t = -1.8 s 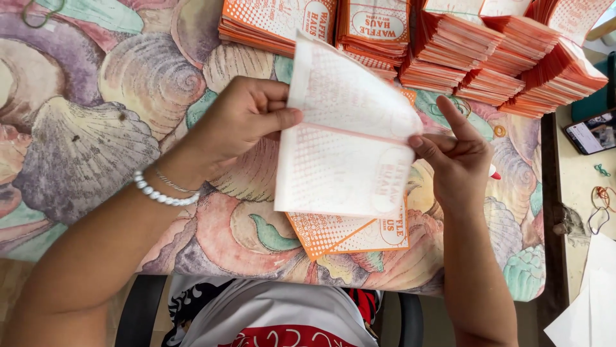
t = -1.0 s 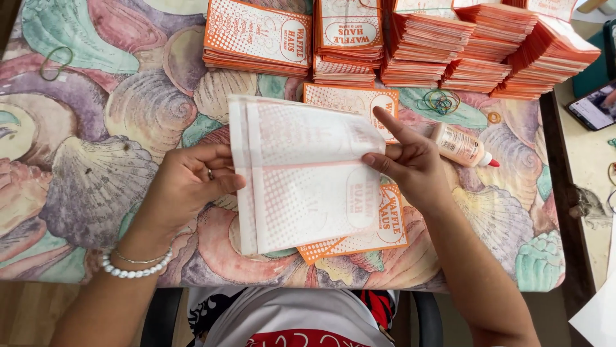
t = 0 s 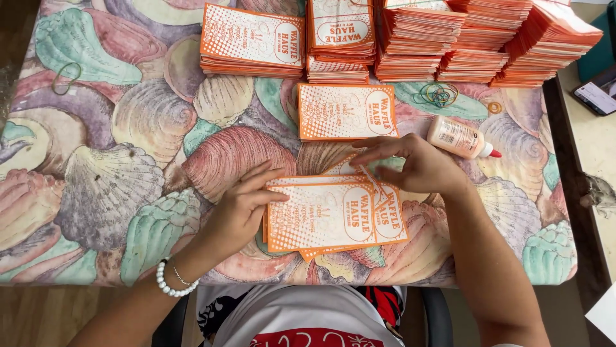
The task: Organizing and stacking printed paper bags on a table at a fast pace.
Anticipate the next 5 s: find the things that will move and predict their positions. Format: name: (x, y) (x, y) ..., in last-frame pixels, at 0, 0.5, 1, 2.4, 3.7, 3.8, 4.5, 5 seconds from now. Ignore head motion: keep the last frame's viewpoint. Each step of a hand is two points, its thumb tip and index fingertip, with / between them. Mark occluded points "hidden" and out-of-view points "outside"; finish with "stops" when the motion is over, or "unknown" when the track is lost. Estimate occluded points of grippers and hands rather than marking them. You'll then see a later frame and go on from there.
pile of orange printed paper bags: (346, 220) (335, 215) (327, 225) stops
folded Waffle Haus paper bags: (320, 214) (330, 215) (329, 222) (329, 222) hidden hidden hidden hidden
folded Waffle Haus paper bags: (253, 37) (253, 37) (253, 43) (313, 117) (319, 138) (318, 140) (214, 98) (267, 218)
left hand: (264, 199)/(288, 199) (302, 262)/(321, 176) (231, 79)/(238, 63) (242, 89)/(244, 87) (275, 114)/(282, 115) (279, 121)/(281, 117) (220, 98)/(227, 68) (267, 132)/(287, 128)
right hand: (377, 169)/(353, 164) (354, 248)/(318, 168) (355, 179)/(356, 148) (399, 134)/(396, 139) (387, 131)/(396, 140) (388, 131)/(395, 141) (390, 177)/(348, 183) (412, 156)/(397, 172)

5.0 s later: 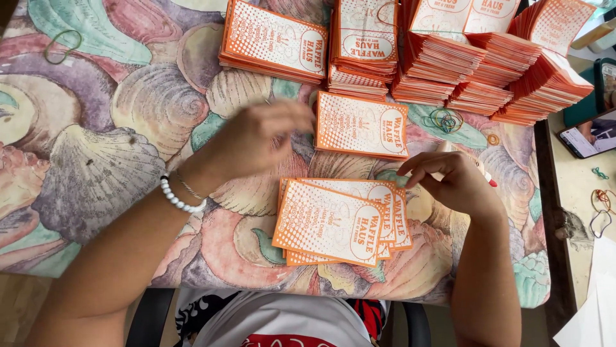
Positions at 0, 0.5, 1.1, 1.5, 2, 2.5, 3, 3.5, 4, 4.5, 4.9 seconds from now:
folded Waffle Haus paper bags: (276, 39) (278, 48) (363, 165) (369, 165) (352, 170) (361, 151) (340, 131) (357, 138) (311, 115) (321, 106) (361, 139)
left hand: (290, 134)/(313, 133) (249, 74)/(255, 68) (300, 133)/(328, 123) (309, 174)/(325, 112) (308, 132)/(314, 131) (307, 125)/(317, 128) (254, 88)/(261, 91) (285, 124)/(295, 104) (228, 63)/(226, 52) (269, 91)/(265, 94) (287, 106)/(286, 102)
right hand: (422, 175)/(407, 189) (401, 177)/(388, 172) (414, 165)/(423, 132) (422, 149)/(425, 154) (457, 213)/(436, 134) (405, 154)/(412, 153) (409, 156)/(413, 148) (410, 161)/(406, 161) (406, 172)/(410, 155) (422, 181)/(428, 126) (412, 150)/(419, 148)

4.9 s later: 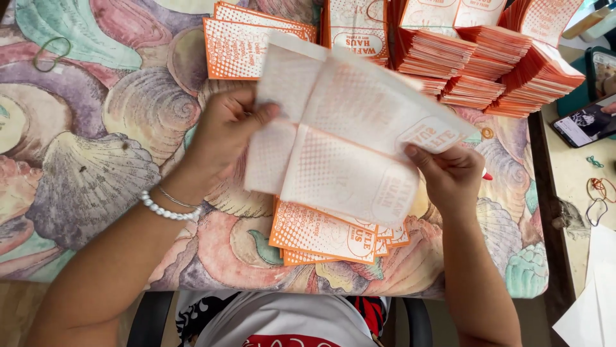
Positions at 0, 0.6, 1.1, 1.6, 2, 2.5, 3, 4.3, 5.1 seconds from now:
folded Waffle Haus paper bags: (351, 138) (316, 200) (323, 205) (323, 205) hidden hidden hidden hidden hidden
folded Waffle Haus paper bags: (239, 50) (239, 50) (267, 63) (345, 171) (356, 156) (349, 147) (337, 135) (349, 147) (260, 75)
left hand: (278, 108)/(278, 103) (273, 156)/(311, 165) (233, 58)/(241, 62) (310, 175)/(301, 155) (290, 145)/(299, 140) (292, 127)/(298, 125) (277, 106)/(280, 107) (288, 113)/(293, 115) (193, 37)/(191, 48)
right hand: (406, 147)/(412, 145) (433, 164)/(411, 171) (407, 158)/(397, 156) (396, 168)/(399, 163) (411, 151)/(414, 153) (398, 151)/(401, 155) (412, 147)/(411, 153) (408, 150)/(411, 162) (391, 168)/(382, 160)

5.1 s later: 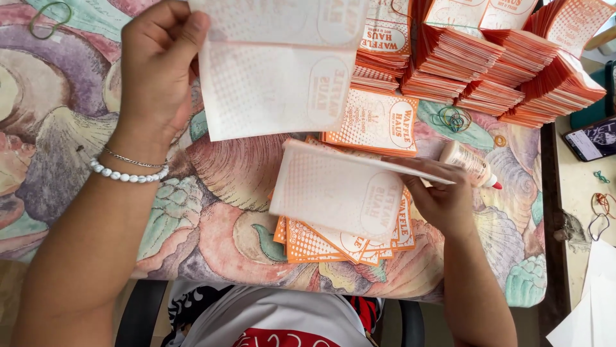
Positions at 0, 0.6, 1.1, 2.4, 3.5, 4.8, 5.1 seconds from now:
folded Waffle Haus paper bags: (279, 63) (345, 206) (335, 208) hidden hidden hidden hidden
folded Waffle Haus paper bags: (283, 25) (283, 25) (288, 32) (365, 160) (356, 147) (318, 219) (318, 219)
left hand: (209, 15)/(206, 26) (302, 171)/(314, 173) (262, 69)/(273, 45) (316, 145)/(318, 89) (310, 118)/(309, 124) (286, 131)/(325, 137) (266, 53)/(274, 45)
right hand: (404, 171)/(395, 162) (404, 190)/(374, 185) (386, 191)/(382, 164) (417, 157)/(421, 146) (405, 166)/(418, 161) (423, 164)/(408, 165) (401, 166)/(394, 161)

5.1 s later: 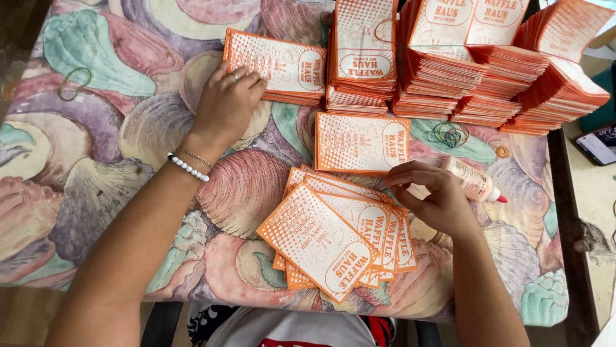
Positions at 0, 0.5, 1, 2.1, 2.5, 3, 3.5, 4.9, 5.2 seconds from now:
pile of orange printed paper bags: (344, 233) (344, 233) (344, 233) (344, 233) (344, 233) (344, 233) (341, 249) (358, 239) (371, 267)
folded Waffle Haus paper bags: (277, 64) (288, 122) (324, 168) (253, 101) (260, 79) (263, 105) stops
single Waffle Haus paper bag: hidden hidden hidden (326, 228) (344, 260) (343, 270) (348, 264) hidden hidden
left hand: (258, 91)/(266, 83) (256, 124)/(248, 102) (266, 155)/(279, 123) (235, 58)/(241, 55) (222, 38)/(227, 38) (211, 121)/(212, 77) (313, 279)/(287, 217) (321, 276)/(314, 208) (339, 283)/(325, 212)
right hand: (392, 189)/(384, 184) (388, 161)/(394, 137) (379, 156)/(381, 152) (386, 228)/(369, 223) (397, 242)/(378, 248) (350, 265)/(363, 206) (337, 262)/(340, 179) (379, 241)/(401, 200) (383, 251)/(436, 223)

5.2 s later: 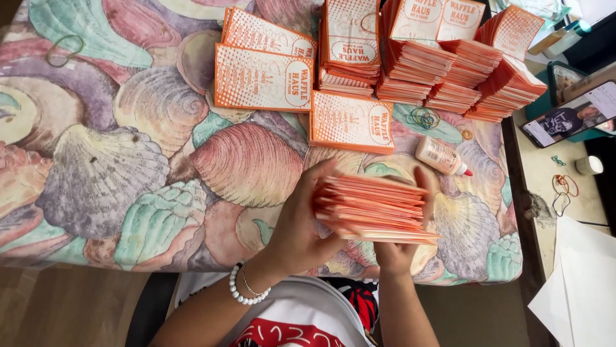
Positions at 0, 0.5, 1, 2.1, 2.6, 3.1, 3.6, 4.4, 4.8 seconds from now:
pile of orange printed paper bags: (372, 208) (378, 200) (386, 197) (380, 185) (380, 191) (387, 188) (384, 187) (375, 221) (361, 214)
left hand: (343, 227)/(333, 160) (348, 226)/(344, 160) (354, 220)/(353, 181) (361, 208)/(350, 174) (372, 217)/(345, 157) (347, 182)/(358, 150) (345, 177)/(352, 174) (341, 234)/(343, 186) (323, 238)/(328, 199)
right hand: (376, 206)/(422, 177) (393, 238)/(441, 162) (424, 260)/(508, 194) (473, 205)/(427, 138) (391, 212)/(404, 159) (413, 192)/(424, 146) (426, 200)/(412, 151) (338, 192)/(327, 181) (329, 184)/(328, 187)

